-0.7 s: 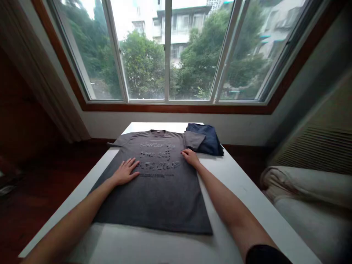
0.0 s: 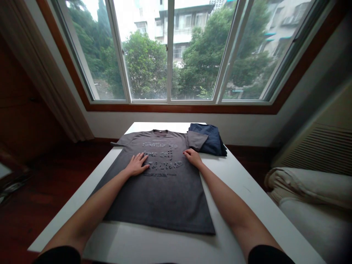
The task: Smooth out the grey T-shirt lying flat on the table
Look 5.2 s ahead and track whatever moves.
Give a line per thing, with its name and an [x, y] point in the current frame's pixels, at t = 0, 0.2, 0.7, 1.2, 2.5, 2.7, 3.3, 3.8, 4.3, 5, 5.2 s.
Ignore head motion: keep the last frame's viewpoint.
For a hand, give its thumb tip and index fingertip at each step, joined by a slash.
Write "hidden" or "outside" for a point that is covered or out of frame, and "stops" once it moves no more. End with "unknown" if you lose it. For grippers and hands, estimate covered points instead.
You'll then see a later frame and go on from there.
left hand: [150, 165]/[148, 156] [157, 166]/[156, 156] [138, 157]/[134, 151] [155, 163]/[153, 154] [132, 160]/[128, 154] stops
right hand: [185, 153]/[183, 153] [185, 153]/[183, 154] [185, 153]/[183, 154] [185, 153]/[183, 154] [183, 154]/[181, 155] [169, 160]/[166, 157] [163, 161]/[162, 154] [169, 157]/[170, 151] [154, 158]/[155, 151] [175, 152]/[177, 147] [170, 156]/[171, 150]

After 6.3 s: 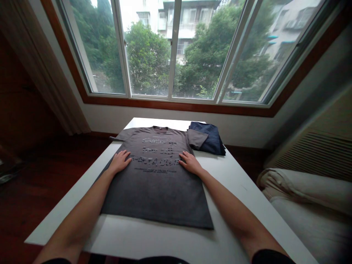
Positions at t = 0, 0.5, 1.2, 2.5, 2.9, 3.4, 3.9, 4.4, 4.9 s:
left hand: [131, 158]/[130, 153] [147, 169]/[147, 158] [139, 162]/[138, 155] [147, 165]/[145, 157] [131, 157]/[128, 151] [131, 158]/[128, 151] [133, 159]/[131, 153] stops

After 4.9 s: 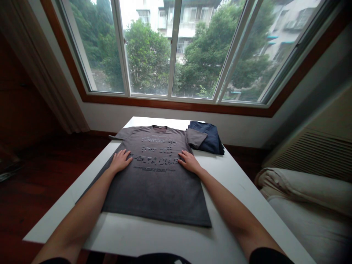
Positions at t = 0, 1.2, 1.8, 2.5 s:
right hand: [179, 161]/[178, 154] [173, 164]/[171, 155] [175, 162]/[174, 155] [172, 165]/[170, 156]

